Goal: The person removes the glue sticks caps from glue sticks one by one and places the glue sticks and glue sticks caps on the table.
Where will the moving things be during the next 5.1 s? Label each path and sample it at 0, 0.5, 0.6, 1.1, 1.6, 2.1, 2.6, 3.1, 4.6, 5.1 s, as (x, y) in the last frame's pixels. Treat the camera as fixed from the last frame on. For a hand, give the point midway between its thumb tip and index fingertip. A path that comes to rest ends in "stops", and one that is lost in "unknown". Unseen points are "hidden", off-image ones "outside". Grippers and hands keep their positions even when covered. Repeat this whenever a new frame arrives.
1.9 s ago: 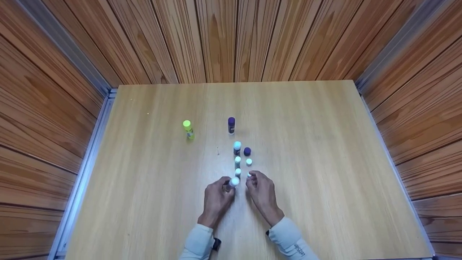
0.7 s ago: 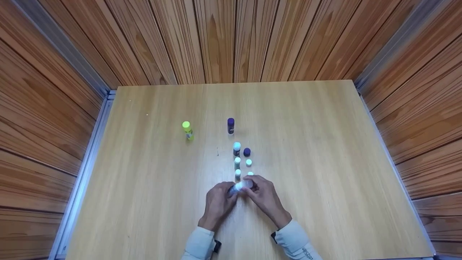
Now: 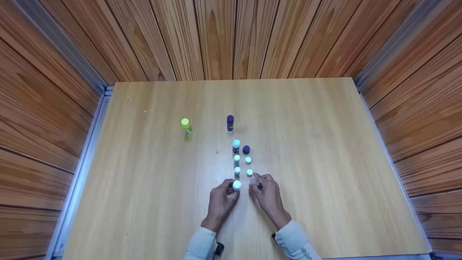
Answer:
left hand: (241, 186) (242, 186) (243, 186) (243, 185) (243, 186) (231, 182) (225, 157) (227, 142) (234, 121) (231, 125)

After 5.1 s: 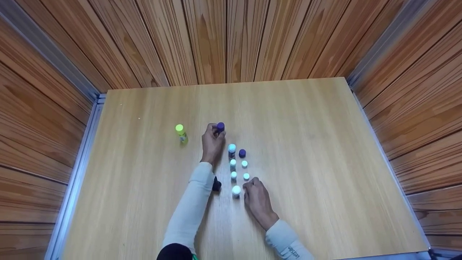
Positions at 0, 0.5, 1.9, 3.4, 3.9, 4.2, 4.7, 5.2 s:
dark purple glue stick: (218, 131) (214, 135) (210, 168) (228, 155) (228, 155) (226, 155) (221, 158) (219, 163)
dark purple cap: (220, 126) (216, 131) (213, 164) (237, 155) (239, 156) (242, 155) (248, 155) (253, 163)
left hand: (226, 129) (221, 134) (217, 166) (234, 154) (233, 154) (231, 155) (228, 158) (225, 162)
right hand: (249, 188) (249, 188) (249, 187) (240, 156) (243, 158) (245, 157) (252, 155) (257, 160)

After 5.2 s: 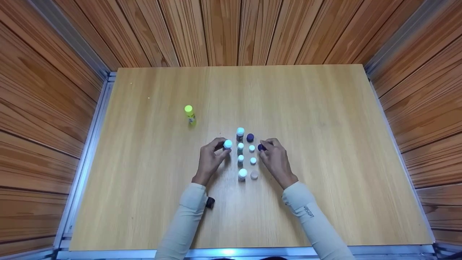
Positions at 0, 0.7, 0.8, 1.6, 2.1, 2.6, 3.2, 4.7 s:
lime green cap: (188, 110) (188, 110) (188, 110) (188, 110) (188, 110) (188, 110) (189, 109) (193, 121)
left hand: (233, 145) (235, 146) (234, 146) (226, 142) (198, 132) (197, 122) (195, 118) (201, 126)

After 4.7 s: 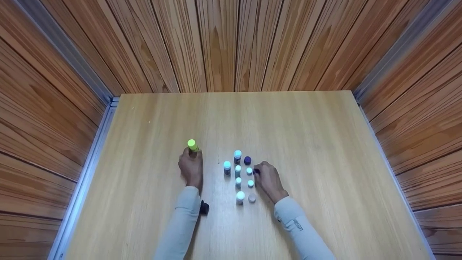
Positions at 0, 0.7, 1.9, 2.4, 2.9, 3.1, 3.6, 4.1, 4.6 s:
lime green glue stick: (193, 149) (202, 154) (207, 161) (216, 158) (229, 157) (233, 158) (235, 159) stops
lime green cap: (191, 144) (201, 149) (212, 159) (224, 157) (239, 159) (244, 159) (246, 159) (245, 161) (245, 163)
left hand: (200, 149) (210, 154) (213, 161) (221, 158) (232, 156) (235, 156) (238, 156) (237, 158) (236, 160)
right hand: (259, 170) (259, 170) (258, 164) (251, 161) (246, 159) (246, 159) (245, 159) (245, 160) (245, 163)

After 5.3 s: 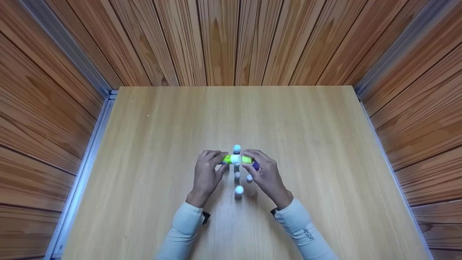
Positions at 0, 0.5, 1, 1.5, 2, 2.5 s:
lime green glue stick: (230, 160) (218, 162) (218, 172) (219, 177) stops
lime green cap: (247, 160) (256, 162) (263, 167) (260, 175) (260, 178) (259, 180)
left hand: (232, 159) (224, 163) (226, 172) (226, 176) stops
right hand: (245, 160) (255, 161) (264, 165) (263, 173) (260, 177) (259, 180)

